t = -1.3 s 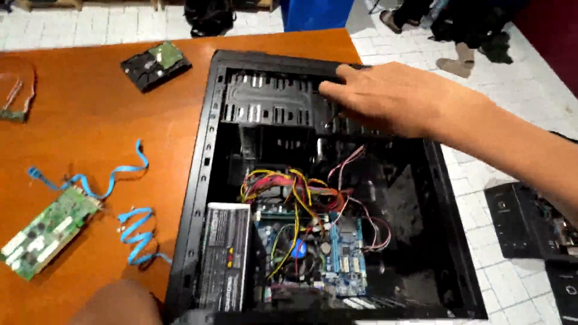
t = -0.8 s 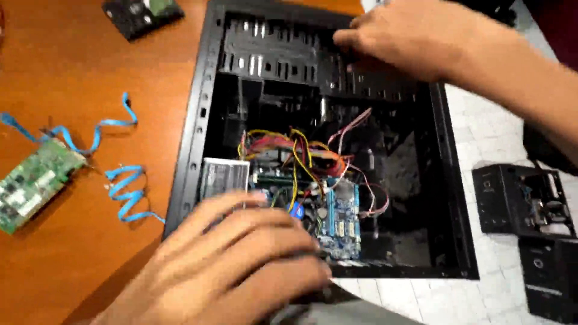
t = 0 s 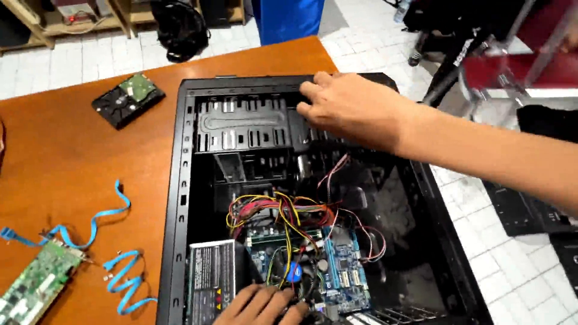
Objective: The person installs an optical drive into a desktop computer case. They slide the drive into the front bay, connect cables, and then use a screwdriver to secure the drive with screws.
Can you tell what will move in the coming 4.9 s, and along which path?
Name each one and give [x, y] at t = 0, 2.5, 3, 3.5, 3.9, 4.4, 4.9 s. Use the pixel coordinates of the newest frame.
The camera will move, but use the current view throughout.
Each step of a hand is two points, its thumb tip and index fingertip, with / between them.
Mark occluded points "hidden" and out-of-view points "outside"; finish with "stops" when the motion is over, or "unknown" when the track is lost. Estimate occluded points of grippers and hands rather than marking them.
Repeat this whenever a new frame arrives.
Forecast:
red-handled screwdriver: hidden hidden hidden hidden hidden [294, 82] [293, 100]
right hand: [324, 106]/[320, 113] [327, 112]/[325, 102] [340, 90]/[314, 85] [335, 101]/[320, 93] [323, 114]/[334, 104] [283, 91]/[308, 92] [280, 105]/[296, 114]

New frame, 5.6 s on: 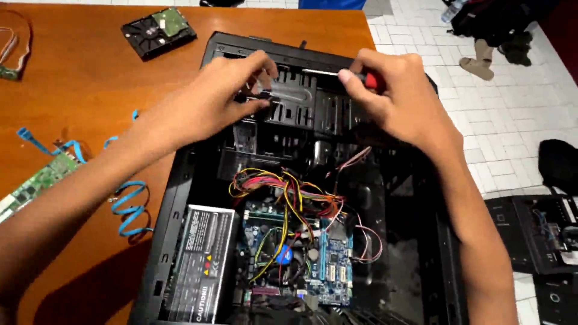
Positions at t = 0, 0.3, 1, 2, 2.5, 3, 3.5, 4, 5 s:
red-handled screwdriver: [350, 77] [360, 85] [359, 91] [369, 88] [319, 234] [330, 258] [368, 230] [386, 130] [357, 111]
small silver screw: hidden hidden hidden [89, 191] [215, 223] [243, 258] [310, 170] [341, 129] [324, 123]
left hand: [266, 107]/[267, 81] [272, 94]/[280, 85] [100, 136]/[93, 115] [86, 193]/[60, 194] [208, 231]/[147, 218] [235, 264]/[178, 259] [275, 244]/[245, 195] [311, 172]/[330, 84] [308, 170]/[329, 93]
right hand: [342, 76]/[357, 97] [350, 84]/[366, 105] [354, 88]/[367, 104] [359, 84]/[371, 98] [322, 247]/[307, 225] [322, 268]/[313, 246] [363, 232]/[350, 214] [374, 132]/[380, 138] [346, 117]/[355, 116]

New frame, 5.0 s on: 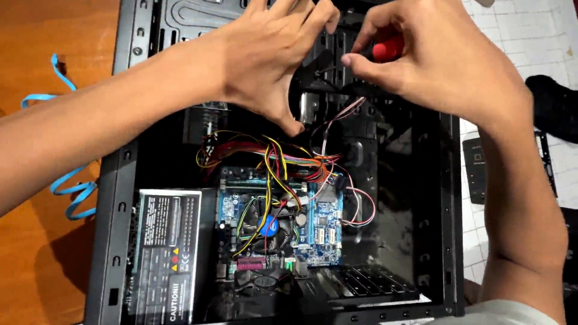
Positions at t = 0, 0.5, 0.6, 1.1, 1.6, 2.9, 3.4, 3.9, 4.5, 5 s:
red-handled screwdriver: [363, 55] [339, 42] [340, 41] [343, 37] [346, 32] [340, 36] [350, 41] [353, 38] [347, 43] [358, 23]
left hand: [296, 134]/[323, 27] [299, 138]/[328, 9] [301, 140]/[327, 2] [305, 144]/[319, 14] [305, 148]/[328, 12] [302, 147]/[327, 25] [303, 149]/[330, 29] [303, 150]/[327, 28] [302, 150]/[323, 20] [303, 144]/[329, 20]
right hand: [347, 63]/[360, 62] [341, 55]/[344, 35] [354, 58]/[349, 28] [352, 64]/[361, 22] [379, 51]/[379, 31] [336, 33]/[366, 29] [333, 31]/[383, 16] [345, 58]/[385, 45] [352, 53]/[377, 42] [341, 26]/[383, 48]

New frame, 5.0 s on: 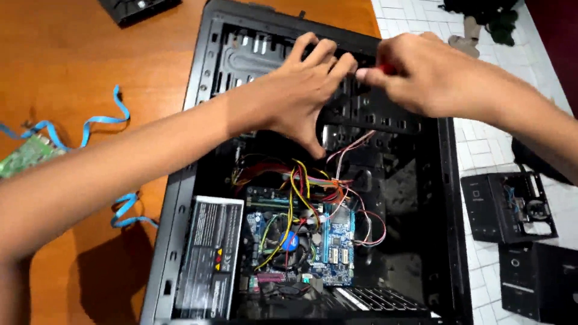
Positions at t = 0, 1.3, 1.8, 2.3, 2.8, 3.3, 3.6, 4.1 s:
red-handled screwdriver: [372, 72] [419, 205] [429, 214] [444, 226] [367, 274] [385, 279] [388, 272] [416, 250]
small silver screw: hidden [89, 179] [69, 176] [199, 231] [262, 308] outside [322, 316] [366, 238]
left hand: [322, 166]/[347, 69] [75, 181]/[60, 175] [63, 182]/[19, 182] [196, 243]/[135, 235] [255, 322]/[207, 312] outside outside/[273, 313] [354, 258]/[343, 242]
right hand: [359, 74]/[392, 91] [426, 202]/[420, 204] unknown

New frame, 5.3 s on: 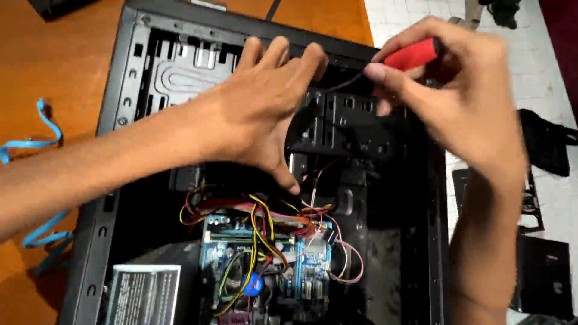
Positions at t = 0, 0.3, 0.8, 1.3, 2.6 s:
red-handled screwdriver: [377, 70] [365, 65] [348, 63] [344, 66] [342, 60]
small silver screw: [317, 125] [319, 92] [311, 95] [308, 95] hidden
left hand: [290, 204]/[312, 83] [296, 201]/[308, 89] [293, 205]/[309, 86] [292, 203]/[309, 84] [339, 75]/[341, 47]
right hand: [362, 71]/[380, 68] [349, 55]/[374, 67] [335, 54]/[357, 66] [328, 60]/[350, 71] [364, 32]/[353, 39]

